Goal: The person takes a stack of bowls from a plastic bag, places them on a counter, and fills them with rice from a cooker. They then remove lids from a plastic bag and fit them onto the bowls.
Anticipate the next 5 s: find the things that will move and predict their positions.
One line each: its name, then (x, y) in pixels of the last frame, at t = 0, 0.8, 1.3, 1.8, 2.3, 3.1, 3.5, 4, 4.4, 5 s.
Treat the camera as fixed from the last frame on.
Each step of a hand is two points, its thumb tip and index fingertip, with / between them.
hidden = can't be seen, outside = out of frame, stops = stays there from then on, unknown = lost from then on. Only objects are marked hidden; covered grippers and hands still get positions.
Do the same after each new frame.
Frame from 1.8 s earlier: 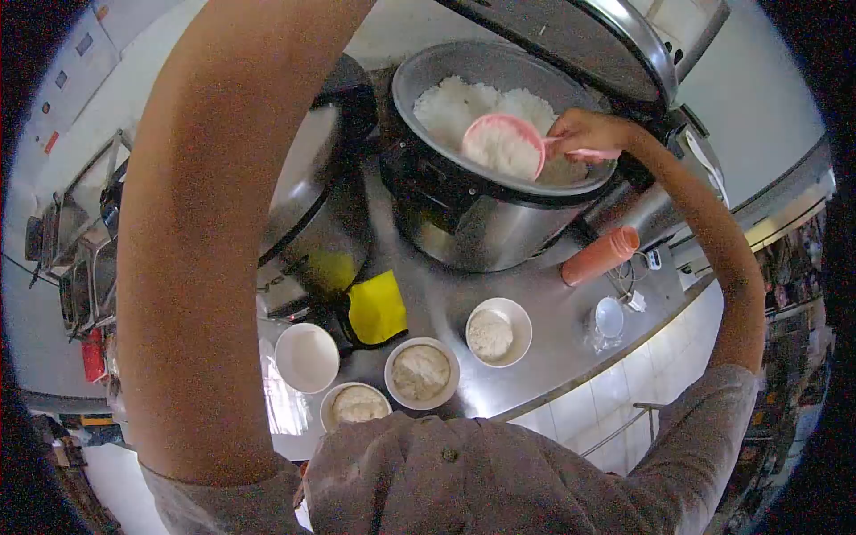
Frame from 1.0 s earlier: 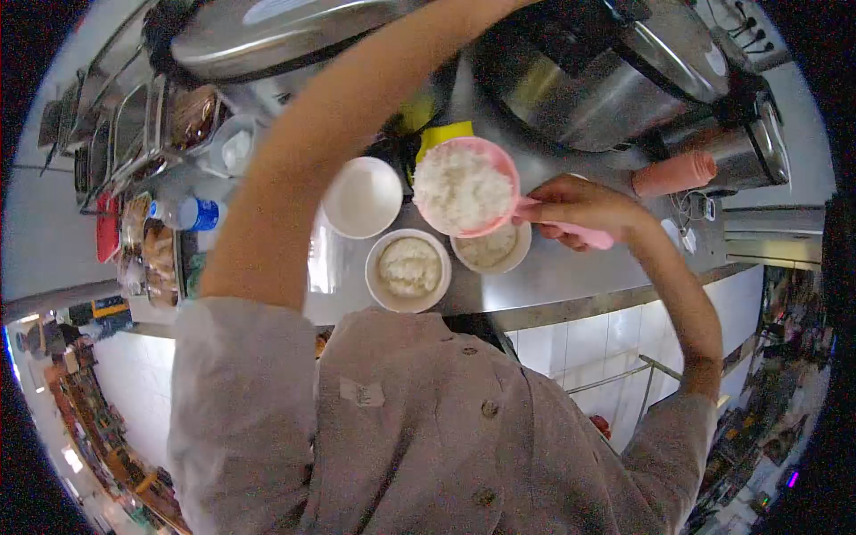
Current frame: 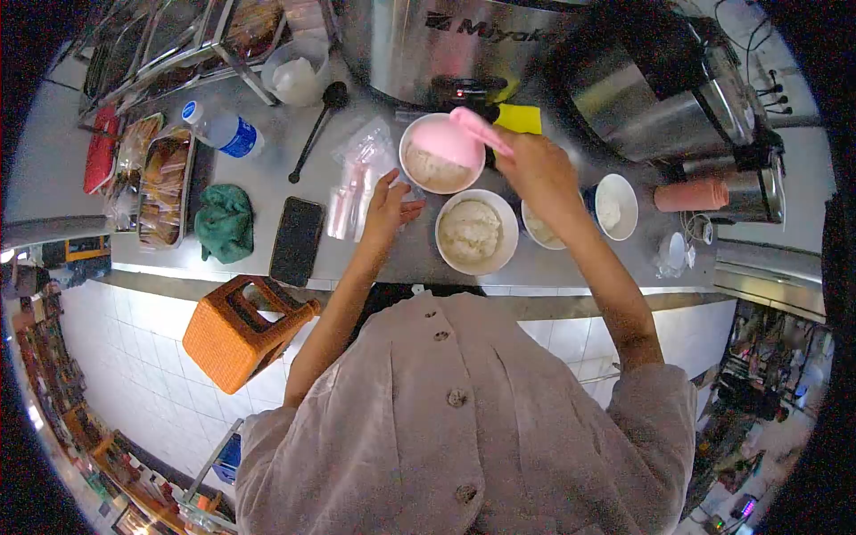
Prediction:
pink rice scoop: (453, 140) (741, 85) (751, 93) (751, 93) (751, 93) (751, 93) (751, 93) hidden hidden hidden
white and blue paper bowl: (441, 155) (441, 153) (439, 153) (443, 159) (445, 173) (258, 332) (155, 424) (190, 453) (191, 463) (163, 466)
white and blue paper bowl: (476, 231) (476, 231) (476, 231) (474, 240) (481, 243) (300, 363) (191, 423) (195, 430) (188, 437) (151, 441)
white and blue paper bowl: (547, 222) (547, 222) (547, 222) (547, 222) (559, 221) (424, 309) (200, 376) (176, 347) (180, 354) (131, 394)
white and blue paper bowl: (615, 207) (615, 207) (610, 205) (593, 202) (599, 189) (487, 250) (196, 311) (151, 302) (157, 308) (108, 366)
left hand: (403, 184)/(398, 172) (433, 187)/(393, 164) (443, 210)/(441, 191) (472, 200)/(463, 185) (457, 216)/(454, 209) (273, 348)/(265, 339) (176, 432)/(176, 430) (191, 440)/(197, 443) (188, 450)/(196, 452) (156, 452)/(163, 453)
right hand: (497, 158)/(490, 138) (745, 95)/(753, 92) (592, 199)/(601, 191) (569, 209)/(578, 200) (586, 209)/(589, 201) (458, 290)/(459, 284) (199, 356)/(200, 347) (160, 327)/(159, 322) (164, 333)/(163, 331) (117, 381)/(116, 378)

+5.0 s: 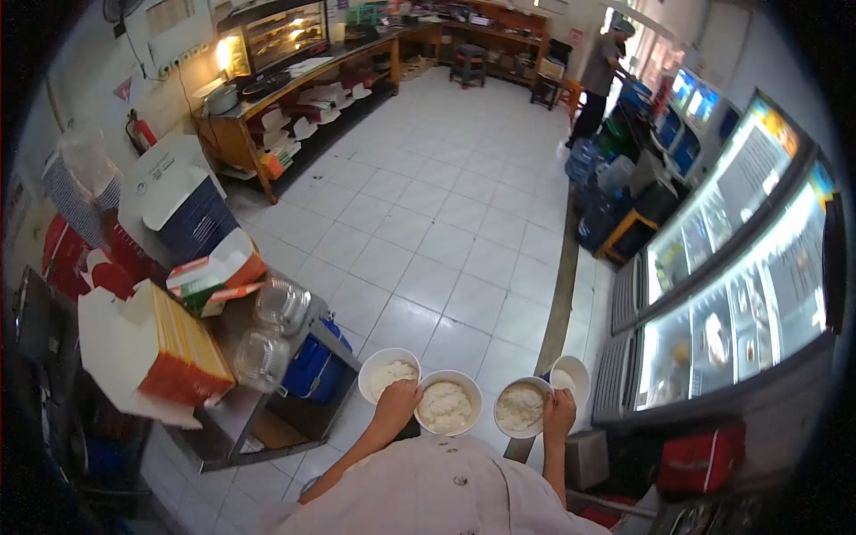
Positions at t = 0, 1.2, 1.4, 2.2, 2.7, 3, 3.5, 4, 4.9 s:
white and blue paper bowl: (389, 376) (334, 115) (339, 95) (325, 59) (323, 47) (323, 53) (323, 51) (323, 51) hidden
white and blue paper bowl: (447, 404) (361, 105) (361, 87) (339, 51) (335, 41) (334, 46) (334, 47) (334, 47) hidden
white and blue paper bowl: (523, 408) (410, 104) (404, 91) (372, 52) (356, 40) (345, 44) (343, 43) (343, 43) hidden
white and blue paper bowl: (570, 383) (425, 91) (419, 81) (382, 45) (362, 32) (347, 34) (343, 33) (343, 23) hidden
left hand: (422, 390)/(413, 395) (349, 108)/(347, 113) (350, 89)/(348, 93) (333, 54)/(332, 57) (330, 43)/(329, 45) (329, 49)/(329, 51) (331, 43)/(328, 43) (347, 69)/(344, 68) (336, 105)/(339, 109)
right hand: (551, 397)/(553, 395) (421, 99)/(421, 98) (413, 86)/(415, 87) (379, 49)/(380, 50) (360, 37)/(361, 38) (347, 42)/(347, 42) (341, 39)/(341, 38) (323, 42)/(322, 43) (297, 117)/(296, 118)

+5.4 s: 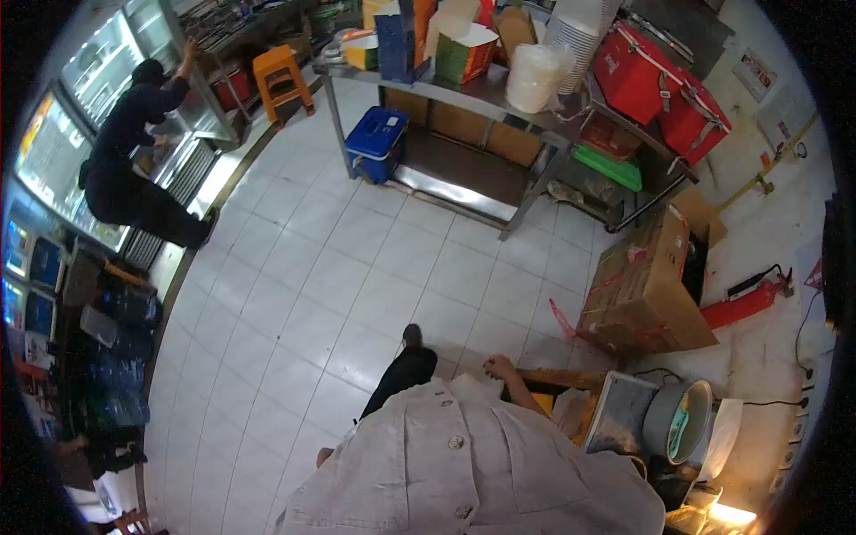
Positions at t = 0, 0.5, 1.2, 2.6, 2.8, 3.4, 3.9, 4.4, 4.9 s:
stack of white lids in plastic bag: (535, 78) (535, 78) (535, 83) (548, 81) stops
left hand: (348, 434)/(342, 441) (471, 126)/(470, 120) (523, 95)/(520, 86) (534, 71)/(516, 50) (535, 71)/(520, 49) (535, 70)/(522, 52) (536, 70)/(516, 50) (538, 76)/(520, 53) (533, 58)/(530, 52)
right hand: (483, 364)/(483, 366) (579, 147)/(576, 149) (532, 61)/(532, 62) (529, 65)/(532, 67) (531, 63)/(534, 63) (533, 64)/(536, 66) (533, 62)/(537, 64) (535, 67)/(537, 69) (553, 68)/(565, 56)

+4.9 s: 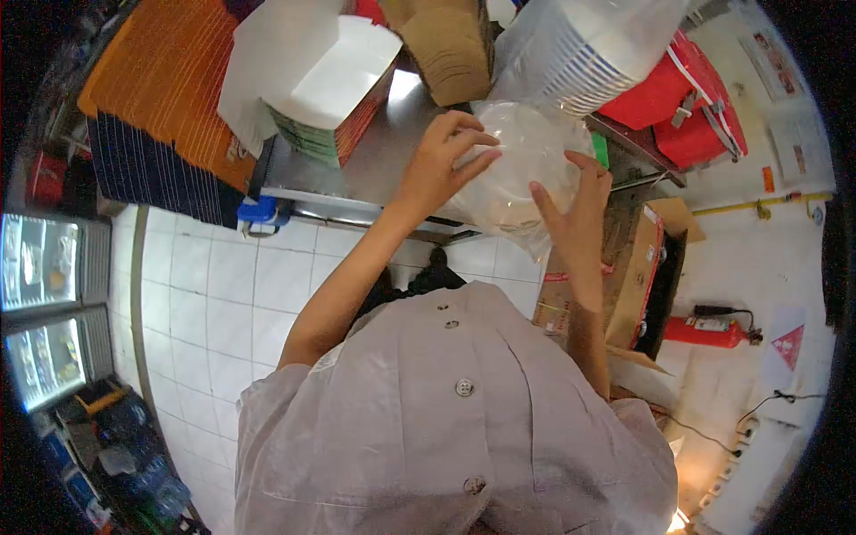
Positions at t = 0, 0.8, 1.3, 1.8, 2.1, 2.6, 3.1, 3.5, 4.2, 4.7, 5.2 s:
stack of white lids in plastic bag: (519, 167) (525, 161) (525, 164) (519, 166) (501, 162) (520, 162) (506, 165) (504, 159) (505, 163) (495, 167) (511, 170)
left hand: (493, 158)/(486, 134) (476, 157)/(463, 147) (474, 157)/(463, 162) (467, 154)/(461, 160) (440, 114)/(438, 113) (482, 135)/(475, 93) (500, 109)/(500, 107) (503, 93)/(500, 106) (502, 97)/(505, 112) (484, 114)/(481, 116) (466, 127)/(476, 105)
right hand: (539, 190)/(573, 156) (468, 223)/(480, 183) (463, 219)/(467, 207) (468, 226)/(472, 207) (469, 264)/(470, 261) (551, 205)/(585, 182) (566, 156)/(556, 165) (563, 148)/(539, 151) (565, 137)/(551, 132) (548, 154)/(532, 145) (574, 183)/(558, 163)

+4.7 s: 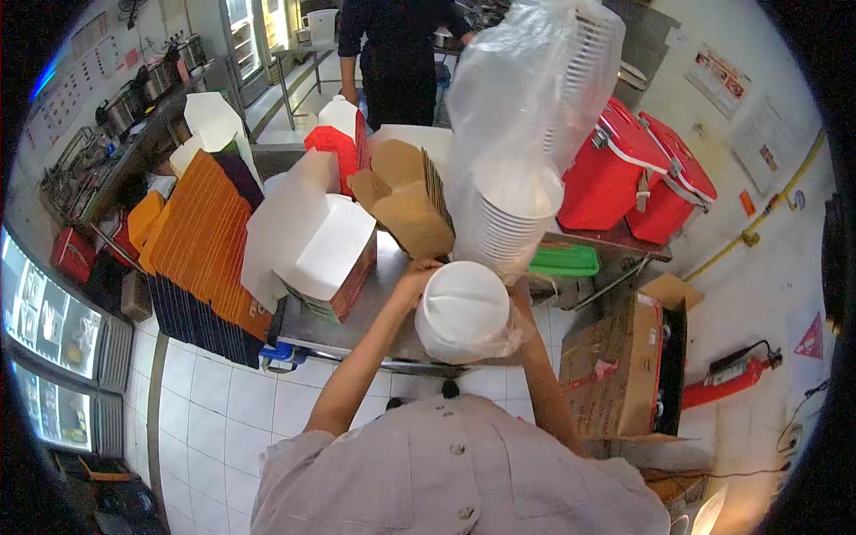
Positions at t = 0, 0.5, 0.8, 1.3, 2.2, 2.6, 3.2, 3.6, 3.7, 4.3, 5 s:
stacked paper bowls in plastic bag: (524, 150) (524, 150) (524, 150) (508, 118) (505, 170) (506, 221) stops
left hand: (449, 268)/(449, 269) (421, 293)/(433, 270) (359, 136)/(369, 115) (454, 49)/(462, 43) (458, 56)/(469, 52) (382, 201)/(397, 183) (456, 364)/(416, 305) (462, 373)/(407, 306) (470, 363)/(414, 301) (471, 356)/(418, 302) (480, 352)/(414, 303)
right hand: (508, 292)/(496, 285) (525, 315)/(514, 300) (551, 294)/(549, 277) (546, 227)/(536, 215) (558, 203)/(550, 193) (566, 283)/(554, 272) (474, 353)/(489, 332) (509, 332)/(513, 315) (476, 344)/(476, 328) (461, 347)/(460, 346) (467, 319)/(469, 313)

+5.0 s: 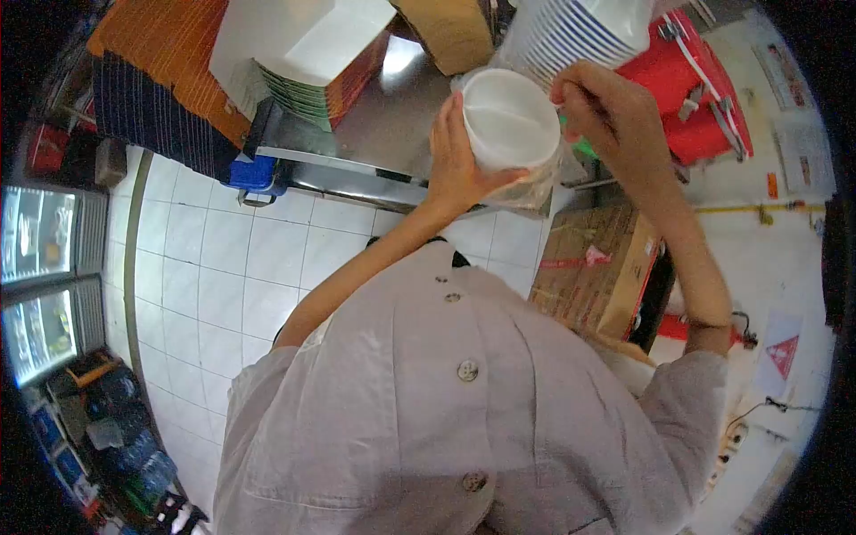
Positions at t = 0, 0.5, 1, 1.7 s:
white divided plastic lids: (510, 119) (507, 119) (507, 119) (556, 44)
right hand: (543, 110)/(543, 108) (508, 167)/(504, 162) (510, 163)/(512, 155) (617, 101)/(593, 61)

